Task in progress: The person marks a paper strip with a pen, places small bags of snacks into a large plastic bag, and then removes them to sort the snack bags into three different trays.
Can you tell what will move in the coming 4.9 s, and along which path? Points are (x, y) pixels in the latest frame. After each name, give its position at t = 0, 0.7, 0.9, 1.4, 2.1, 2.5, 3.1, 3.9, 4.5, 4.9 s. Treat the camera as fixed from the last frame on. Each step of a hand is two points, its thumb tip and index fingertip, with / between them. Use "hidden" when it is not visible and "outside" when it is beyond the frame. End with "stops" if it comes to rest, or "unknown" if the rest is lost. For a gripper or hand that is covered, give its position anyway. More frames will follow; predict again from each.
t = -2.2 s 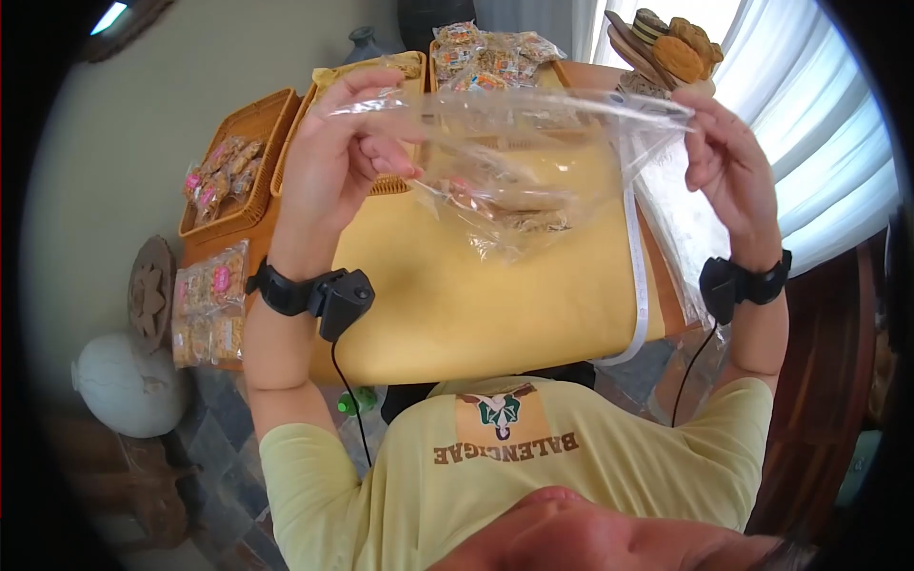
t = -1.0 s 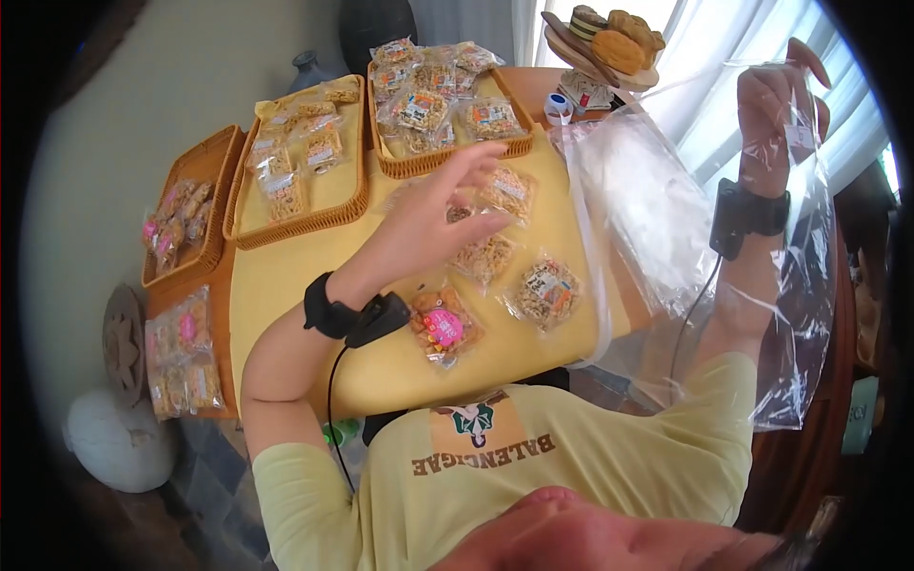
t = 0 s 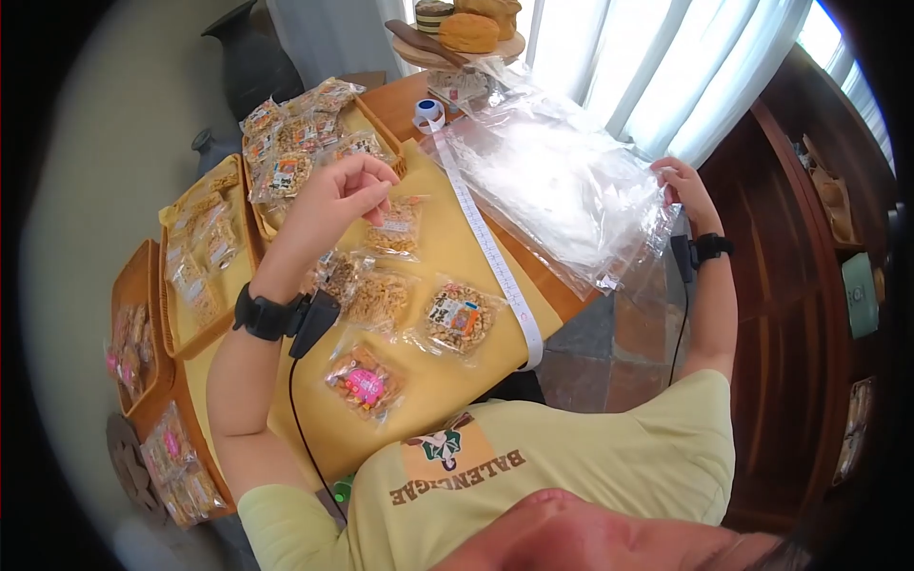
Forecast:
large clear plastic bag: (564, 186) (577, 181) (578, 184) (574, 181) (575, 191) (570, 189) (568, 187) (545, 182) stops
pink-label snack packet: (363, 381) (363, 381) (363, 381) (363, 381) (363, 381) (363, 381) (363, 381) (363, 386) (330, 384) (327, 386)
round nut cake packet: (458, 317) (458, 317) (458, 317) (458, 317) (458, 317) (458, 317) (458, 317) (451, 319) (405, 341) (404, 342)
left hand: (386, 182)/(392, 181) (515, 199)/(556, 153) (545, 192)/(569, 139) (531, 192)/(568, 141) (460, 173)/(483, 163) (481, 192)/(527, 182) (491, 194)/(529, 187) (348, 428)/(355, 386) (303, 399)/(311, 375) (296, 308)/(307, 264)
right hand: (665, 172)/(653, 168) (672, 150)/(657, 138) (670, 157)/(659, 159) (619, 197)/(594, 188) (639, 221)/(626, 237) (657, 185)/(652, 189) (669, 189)/(668, 189) (495, 351)/(454, 301) (439, 361)/(396, 316) (436, 349)/(404, 308)

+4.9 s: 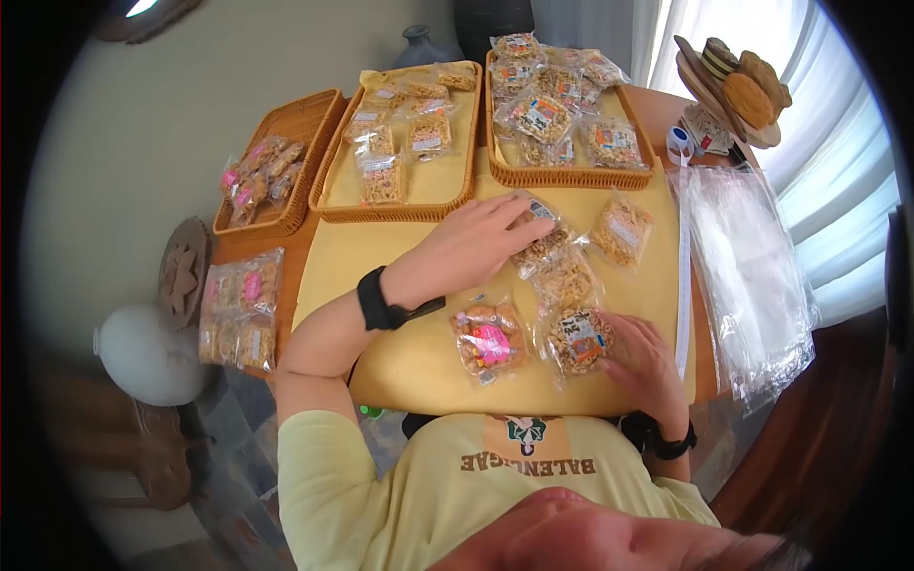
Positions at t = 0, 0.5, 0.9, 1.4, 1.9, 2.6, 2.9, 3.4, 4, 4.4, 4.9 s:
pink-label snack packet: (488, 338) (488, 338) (462, 355) (444, 355) hidden hidden hidden hidden hidden hidden hidden
pink-label snack packet: (511, 208) (526, 221) (484, 329) (479, 308) (288, 123) (303, 120) stops
round nut cake packet: (541, 240) (541, 240) (541, 240) (541, 240) (541, 240) (541, 240) (563, 223) (560, 208) (619, 249) (584, 380) (556, 369)
left hand: (505, 250)/(549, 220) (505, 235)/(527, 215) (466, 337)/(474, 314) (449, 330)/(458, 300) (264, 133)/(262, 135) (544, 275)/(578, 231) (533, 244)/(567, 212) (523, 217)/(549, 183) (608, 231)/(592, 222) (576, 371)/(589, 339) (524, 362)/(545, 322)
right hand: (607, 366)/(609, 315) (618, 364)/(619, 328) (615, 356)/(615, 322) (612, 354)/(613, 322) (615, 353)/(616, 324) (615, 355)/(623, 321) (617, 356)/(625, 321) (621, 354)/(627, 321) (624, 355)/(632, 321) (634, 343)/(633, 323) (631, 345)/(630, 323)

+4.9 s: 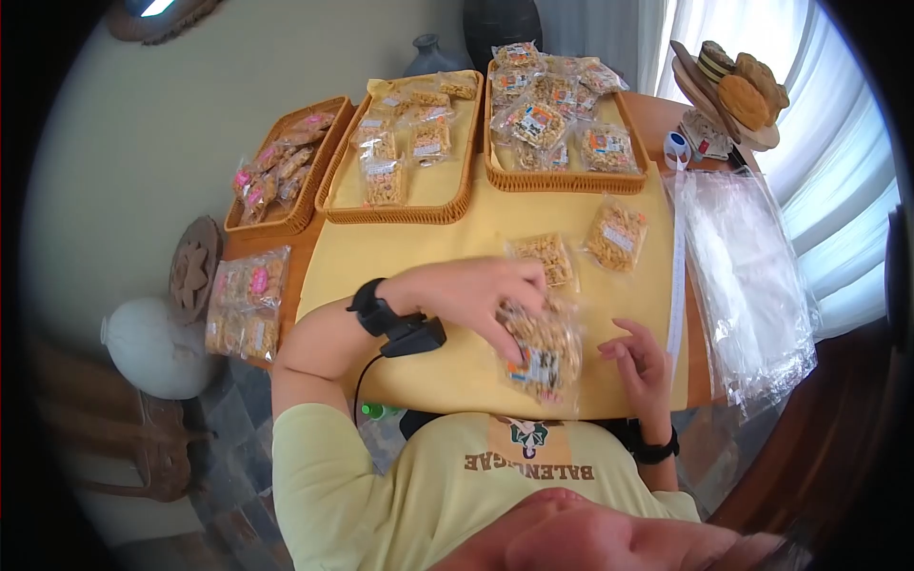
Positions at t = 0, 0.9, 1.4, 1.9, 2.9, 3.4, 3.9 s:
round nut cake packet: (550, 340) (509, 111) (547, 107) (578, 106) stops
round nut cake packet: (537, 364) (503, 78) (601, 100) (662, 137) stops
square yellow snack packet: (541, 261) (541, 261) (541, 261) (551, 264) (645, 283) (560, 237) (390, 118)
square yellow snack packet: (617, 236) (617, 236) (617, 236) (617, 236) (655, 258) (576, 202) (395, 106)
left hand: (507, 357)/(528, 319) (494, 79)/(490, 97) (590, 98)/(561, 66) (552, 260)/(555, 220) (665, 274)/(647, 261) (569, 217)/(556, 206) (385, 98)/(366, 92)

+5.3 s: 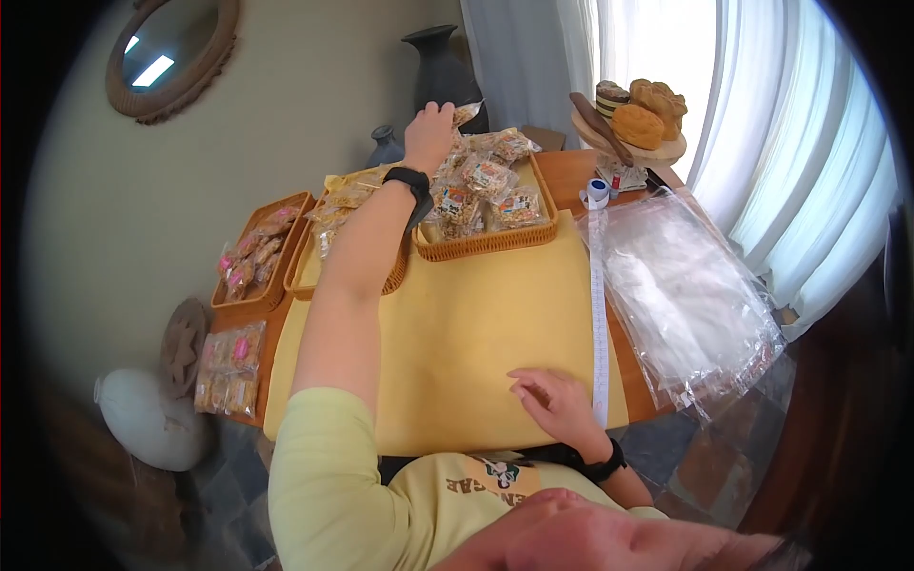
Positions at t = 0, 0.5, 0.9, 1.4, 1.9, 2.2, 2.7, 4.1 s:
round nut cake packet: (461, 116) (469, 147) (453, 155) stops
large clear plastic bag with small sticker: (230, 371) (230, 371) (230, 371) (230, 371) (247, 367) (242, 367) (216, 360) (476, 324)
pink-label snack packet: (211, 351) (211, 351) (211, 351) (211, 351) (213, 345) (207, 345) (178, 343) (416, 295)
pink-label snack packet: (246, 347) (246, 347) (246, 347) (246, 347) (267, 344) (265, 340) (248, 337) (518, 292)
round nut cake packet: hidden hidden (219, 392) (219, 392) (236, 388) (237, 389) (218, 385) (468, 353)
round nut cake packet: hidden hidden (225, 350) (225, 350) (229, 345) (227, 345) (203, 345) (459, 294)
square yellow snack packet: hidden hidden (188, 386) (201, 385) (208, 384) (208, 391) (191, 395) (402, 355)
square yellow snack packet: (241, 395) (241, 395) (241, 395) (241, 395) (263, 393) (265, 387) (246, 390) (529, 351)
left hand: (451, 131)/(453, 117) (450, 161)/(451, 135) (379, 283)/(379, 247) (193, 373)/(183, 372) (215, 356)/(210, 360) (205, 358)/(207, 355) (180, 362)/(175, 361) (391, 379)/(410, 336)
right hand: (520, 391)/(517, 377) (519, 394)/(514, 381) (522, 397)/(513, 389) (528, 388)/(520, 379) (499, 391)/(494, 378) (476, 405)/(470, 388) (383, 420)/(368, 400) (522, 358)/(549, 313)

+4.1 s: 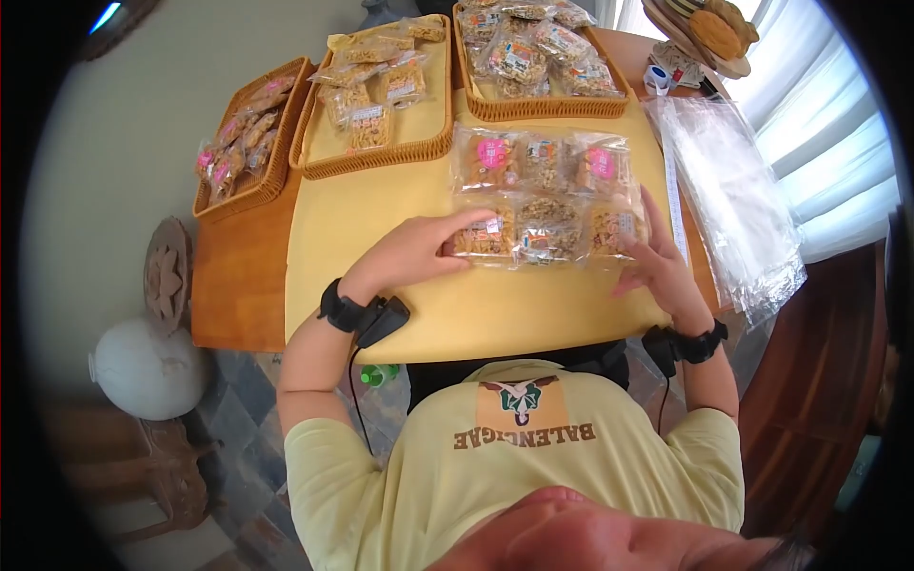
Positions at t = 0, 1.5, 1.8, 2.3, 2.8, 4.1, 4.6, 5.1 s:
large clear plastic bag with small sticker: (546, 197) (543, 94) (570, 56) (562, 223) (563, 217) (742, 205) stops
pink-label snack packet: (490, 160) (541, 203) (536, 217) stops
round nut cake packet: (548, 231) (532, 154) (543, 143) (543, 143) (543, 143) (543, 143) (538, 149) (504, 112)
round nut cake packet: (544, 161) (573, 172) (572, 165) stops
square yellow snack packet: (483, 236) hidden (524, 188) stops
square yellow snack packet: (615, 233) (578, 128) stops
left hand: (464, 266)/(490, 210) outside (279, 89)/(287, 63) (464, 348)/(481, 329) (430, 304)/(440, 285) (440, 310)/(447, 291) (527, 182)/(533, 123) (494, 125)/(480, 117)

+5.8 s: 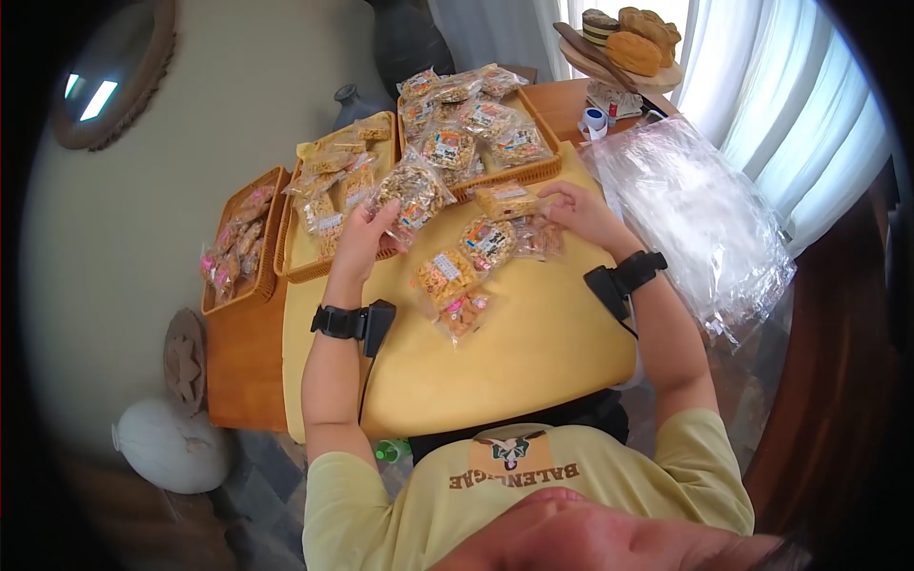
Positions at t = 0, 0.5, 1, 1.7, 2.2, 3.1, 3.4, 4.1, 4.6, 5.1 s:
round nut cake packet: (410, 194) (422, 149) (423, 125) stops
round nut cake packet: (487, 241) (487, 241) (487, 241) (497, 240) (490, 249) (466, 105) (477, 107) (405, 179) (371, 258) (343, 279)
left hand: (397, 201)/(400, 202) (409, 152)/(410, 153) (417, 150)/(405, 133) (493, 268)/(480, 224) (479, 259)/(475, 203) (453, 96)/(445, 110) (466, 103)/(458, 117) (385, 168)/(383, 172) (349, 258)/(349, 252) (322, 285)/(320, 282)
right hand: (547, 212)/(542, 196) (547, 210)/(542, 202) (547, 209)/(541, 204) (546, 209)/(541, 205) (547, 209)/(541, 206) (548, 213)/(541, 206) (548, 212)/(541, 207) (566, 186)/(562, 176) (515, 139)/(515, 97) (497, 80)/(518, 62)

